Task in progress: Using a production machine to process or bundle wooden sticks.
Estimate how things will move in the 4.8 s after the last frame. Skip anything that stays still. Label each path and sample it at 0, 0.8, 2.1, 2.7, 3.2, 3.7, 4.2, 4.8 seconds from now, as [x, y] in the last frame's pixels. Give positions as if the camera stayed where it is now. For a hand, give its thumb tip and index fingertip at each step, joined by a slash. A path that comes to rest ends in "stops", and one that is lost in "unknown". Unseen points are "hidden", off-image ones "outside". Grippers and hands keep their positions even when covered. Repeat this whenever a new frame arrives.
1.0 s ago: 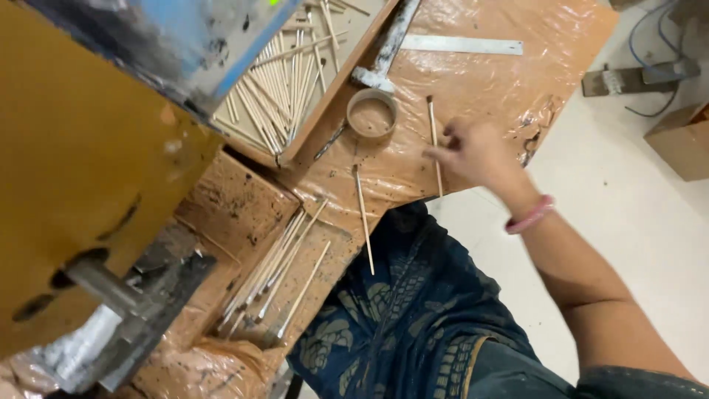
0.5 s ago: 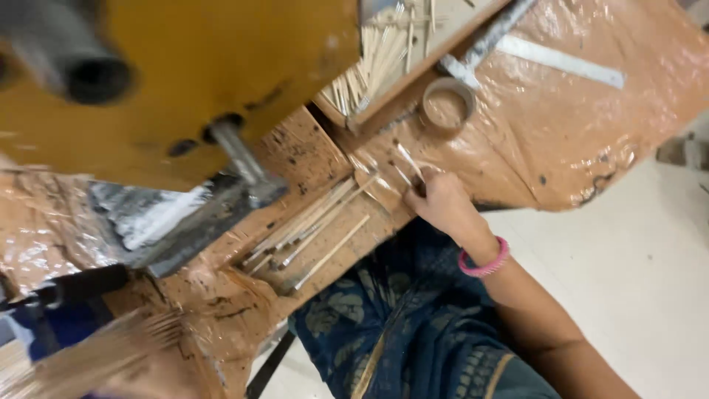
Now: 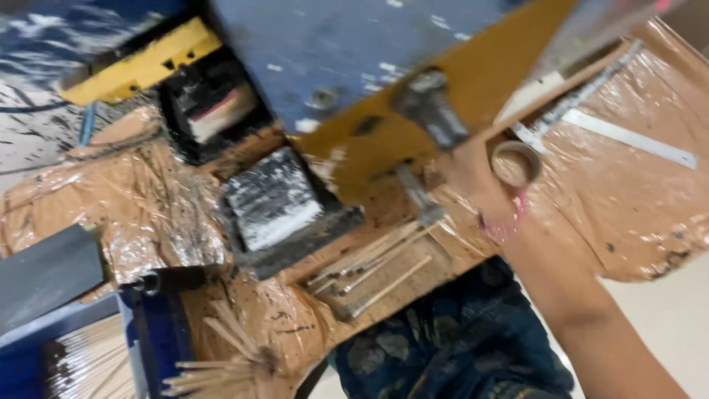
bunch of wooden brush sticks: [222, 360] [268, 371] [161, 228] [163, 338] [222, 293] [166, 226] [167, 319] [170, 280]
thin wooden brush stick: hidden hidden hidden hidden [326, 273] [255, 229] hidden hidden
left hand: [258, 358]/[257, 353] [327, 333]/[325, 321] [228, 230]/[225, 227] [229, 309]/[225, 309] [277, 309]/[275, 300] [226, 236]/[227, 227] [223, 302]/[207, 305] [240, 291]/[236, 279]
right hand: [427, 156]/[430, 129] [439, 213]/[430, 208] [343, 196]/[320, 167] [436, 175]/[439, 165] [371, 243]/[359, 238] [348, 213]/[343, 197] [438, 188]/[433, 174] [353, 239]/[331, 235]

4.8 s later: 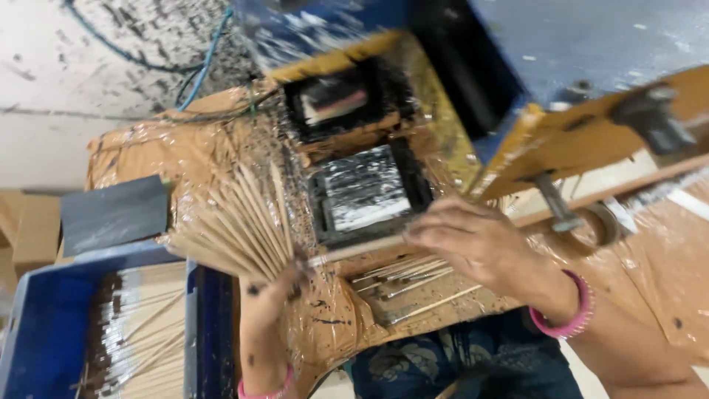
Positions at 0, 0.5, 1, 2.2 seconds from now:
bunch of wooden brush sticks: [241, 235] [254, 197] [247, 272] [253, 187]
left hand: [300, 262]/[298, 250] [305, 213]/[304, 206] [284, 282]/[282, 288] [306, 207]/[312, 214]
right hand: [427, 237]/[409, 228] [420, 204]/[406, 176] [546, 217]/[546, 193] [416, 183]/[403, 173]

